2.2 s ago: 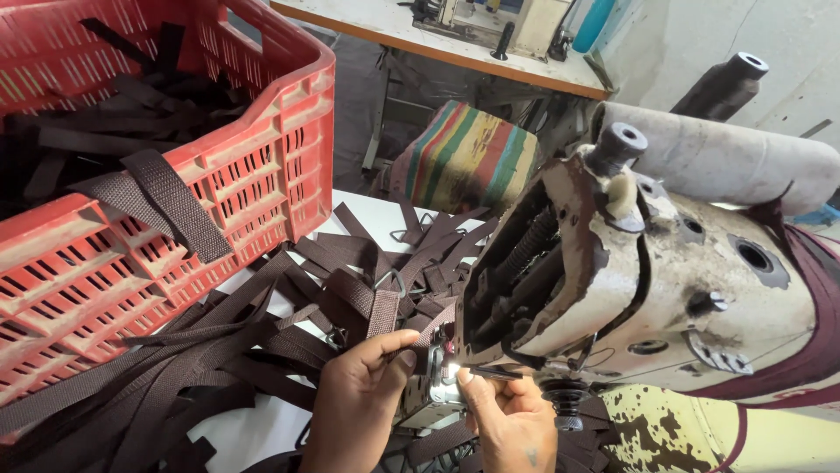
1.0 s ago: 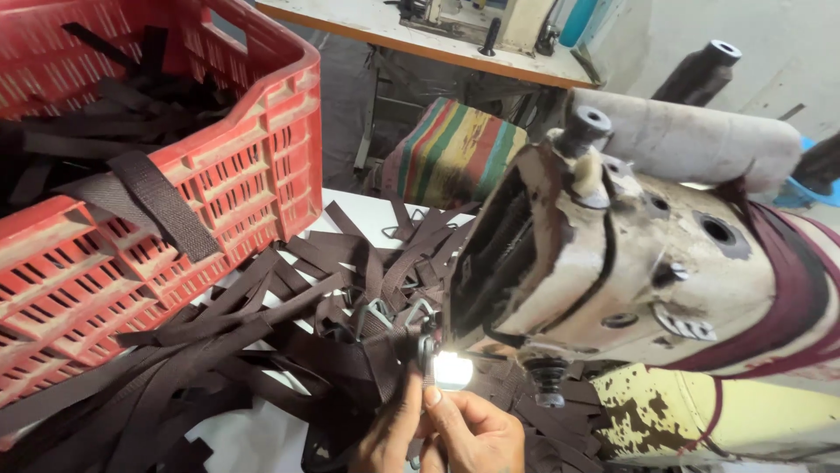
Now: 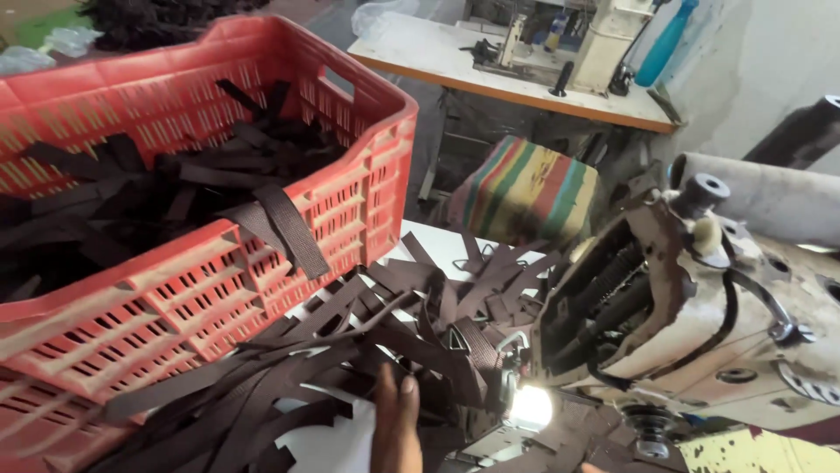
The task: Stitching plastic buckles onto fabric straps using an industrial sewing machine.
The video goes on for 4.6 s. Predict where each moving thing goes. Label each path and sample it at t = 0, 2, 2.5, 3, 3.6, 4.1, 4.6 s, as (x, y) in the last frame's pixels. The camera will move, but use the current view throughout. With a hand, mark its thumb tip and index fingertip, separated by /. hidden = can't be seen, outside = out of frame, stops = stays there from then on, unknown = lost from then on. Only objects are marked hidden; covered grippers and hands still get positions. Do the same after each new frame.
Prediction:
bunch of long brown straps: (256, 381) (244, 378) (284, 416) stops
left hand: (406, 381)/(386, 368) (281, 386)/(265, 375) unknown

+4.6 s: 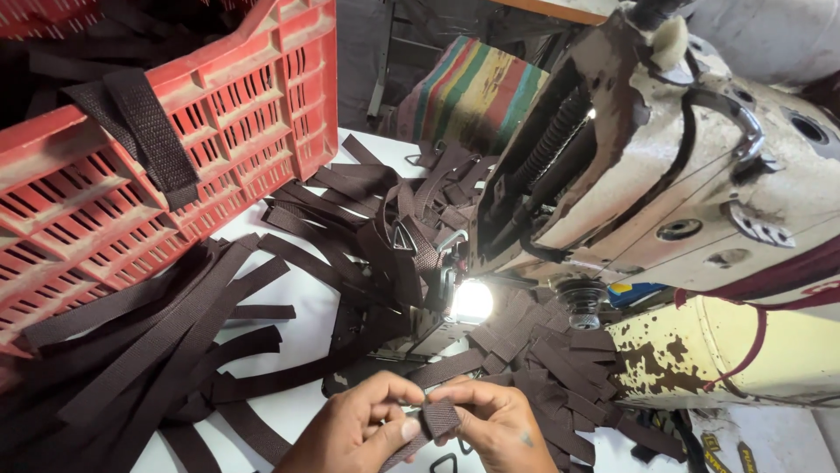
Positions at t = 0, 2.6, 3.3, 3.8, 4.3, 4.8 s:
brown webbing strap with buckle: (427, 259) (428, 273) (443, 259) (448, 223) stops
short brown webbing strap: (434, 422) hidden hidden (443, 329) stops
black triangular buckle: (423, 405) hidden hidden hidden (438, 382) (428, 380)
left hand: (409, 429)/(423, 405) (434, 317)/(434, 262) (441, 317)/(451, 297) (442, 339)/(431, 302) (437, 314)/(434, 300) (434, 337)/(437, 309)

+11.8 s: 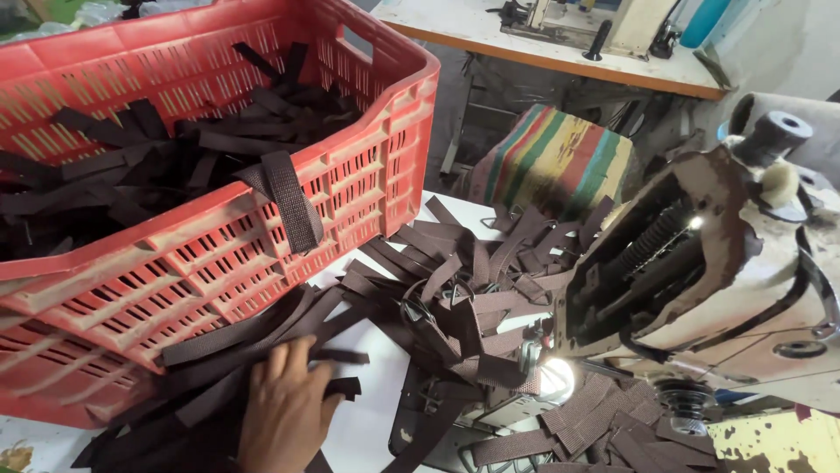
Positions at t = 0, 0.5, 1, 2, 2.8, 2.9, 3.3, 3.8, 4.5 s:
long brown webbing strap: hidden (473, 454) (530, 441) (526, 430) (524, 417) (523, 416) (519, 413) stops
bunch of long brown straps: (236, 368) (258, 358) stops
left hand: (336, 397)/(327, 378) (453, 454)/(452, 450) (494, 394)/(505, 361) (496, 385)/(503, 375) (489, 388)/(500, 376) (487, 388)/(500, 375) (483, 388)/(498, 377) (487, 403)/(500, 379) (488, 393)/(496, 375)

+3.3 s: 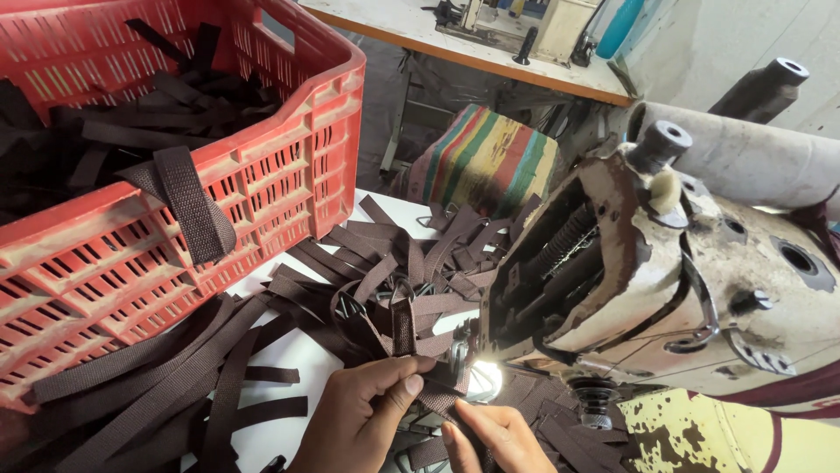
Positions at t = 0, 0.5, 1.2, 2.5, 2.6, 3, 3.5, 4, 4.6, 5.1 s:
long brown webbing strap: (451, 410) (451, 406) (449, 407) (441, 396) (441, 396) hidden hidden hidden hidden hidden
left hand: (415, 388)/(430, 375) (419, 403)/(433, 377) (420, 392)/(428, 373) (414, 399)/(427, 372) (414, 397)/(428, 372) (411, 397)/(429, 374) (410, 403)/(430, 376) (419, 394)/(430, 380) (411, 372)/(432, 363) (427, 377)/(448, 366)
right hand: (447, 431)/(460, 402) (455, 428)/(461, 407) (448, 423)/(456, 404) (443, 404)/(444, 399) (444, 403)/(443, 398) (441, 400)/(439, 395) (441, 400)/(441, 397) (441, 399)/(440, 393) stops

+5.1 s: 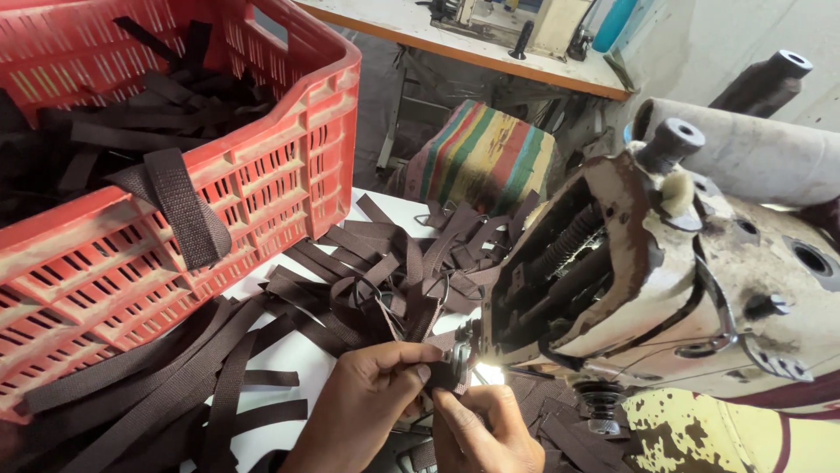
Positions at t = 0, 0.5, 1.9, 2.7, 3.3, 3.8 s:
long brown webbing strap: hidden (456, 422) (458, 411) (456, 404) stops
left hand: (424, 381)/(445, 369) (426, 387)/(451, 360) (430, 379)/(448, 352) (430, 374)/(444, 342) (429, 378)/(435, 335) (427, 392)/(441, 350)
right hand: (441, 400)/(442, 393) (442, 444)/(471, 414) (452, 435)/(469, 411) (459, 431)/(465, 406) (465, 431)/(467, 403) (481, 424)/(476, 392)

